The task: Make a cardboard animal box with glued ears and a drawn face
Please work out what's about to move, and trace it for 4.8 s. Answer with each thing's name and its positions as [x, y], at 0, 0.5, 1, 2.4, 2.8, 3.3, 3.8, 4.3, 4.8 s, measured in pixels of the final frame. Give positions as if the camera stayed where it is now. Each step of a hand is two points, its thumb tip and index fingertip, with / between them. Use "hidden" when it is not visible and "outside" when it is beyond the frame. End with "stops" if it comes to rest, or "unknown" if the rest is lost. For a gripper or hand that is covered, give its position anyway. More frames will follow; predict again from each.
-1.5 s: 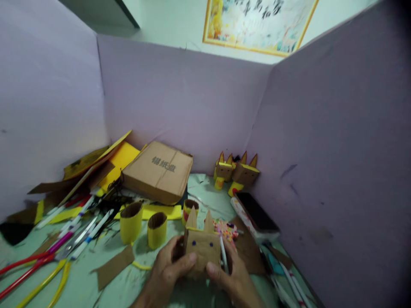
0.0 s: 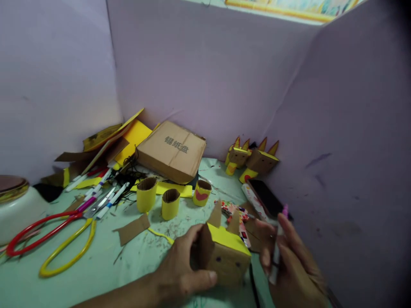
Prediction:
cardboard animal box with ears and yellow top: [225, 255] [214, 237] [216, 239] [214, 234] [215, 234] [217, 229] [215, 236] [214, 237] [212, 234]
white marker with purple tip and band: [278, 246] [266, 252] [249, 253] [289, 241] [271, 250] [271, 259] [271, 261] [272, 258] [280, 255]
left hand: [218, 283]/[214, 231] [208, 241]/[206, 220] [214, 250]/[214, 220] [209, 236]/[204, 217] [203, 241]/[203, 222] [227, 250]/[238, 261] [188, 239]/[187, 253] [208, 233]/[201, 216] [208, 228]/[203, 218]
right hand: [276, 241]/[282, 217] [238, 244]/[250, 228] [225, 251]/[236, 229] [264, 235]/[269, 218] [238, 238]/[244, 219] [240, 249]/[245, 228] [241, 245]/[241, 227] [247, 242]/[245, 227] [252, 235]/[254, 226]

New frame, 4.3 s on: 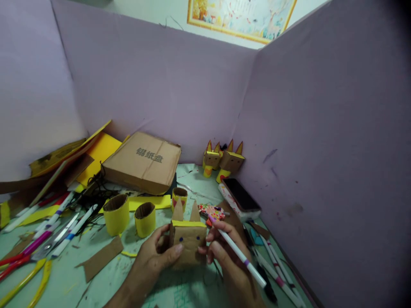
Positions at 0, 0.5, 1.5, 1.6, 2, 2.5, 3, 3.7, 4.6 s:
cardboard animal box with ears and yellow top: [188, 244] [187, 241] [186, 241] [185, 239] [184, 238] [185, 243] [184, 236] [195, 238] [194, 243]
white marker with purple tip and band: [237, 251] [243, 246] [226, 273] [225, 273] [223, 278] [228, 274] [235, 246] [222, 248] [220, 248]
left hand: [182, 241]/[177, 225] [182, 236]/[180, 226] [186, 249]/[195, 255] [184, 249]/[193, 254] [180, 251]/[187, 259] [167, 238]/[164, 245] [181, 243]/[173, 223] [183, 253]/[182, 222] [186, 258]/[188, 223]
right hand: [216, 242]/[215, 227] [220, 234]/[222, 225] [200, 253]/[200, 252] [199, 255]/[199, 253] [198, 258]/[196, 256] [203, 251]/[200, 253] [214, 244]/[222, 222] [202, 252]/[210, 223] [199, 254]/[207, 224]

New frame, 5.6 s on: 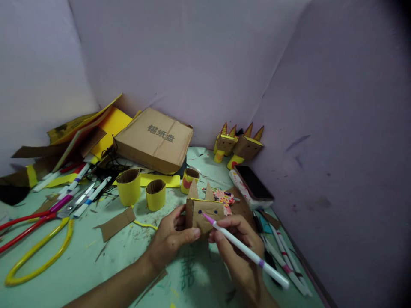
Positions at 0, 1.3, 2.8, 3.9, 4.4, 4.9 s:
white marker with purple tip and band: [246, 250] [252, 240] hidden [261, 246] [252, 241] [247, 240]
right hand: [216, 229]/[217, 229] [222, 225]/[219, 238] unknown

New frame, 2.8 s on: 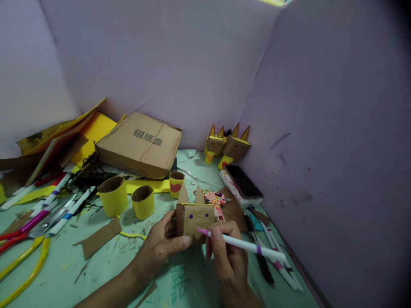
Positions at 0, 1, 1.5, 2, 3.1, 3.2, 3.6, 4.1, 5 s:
white marker with purple tip and band: hidden [249, 249] [241, 244] [235, 244] stops

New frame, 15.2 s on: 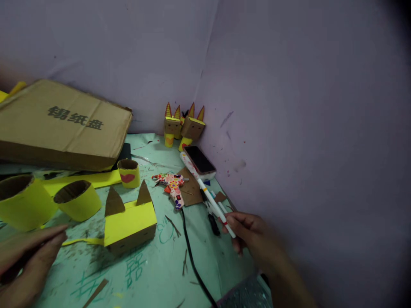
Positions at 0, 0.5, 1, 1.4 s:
white marker with red and orange bands: [215, 206] [209, 229] [157, 254] [165, 275]
right hand: [225, 217]/[225, 231] [219, 238]/[216, 246] outside/[131, 289] [139, 272]/[142, 294]

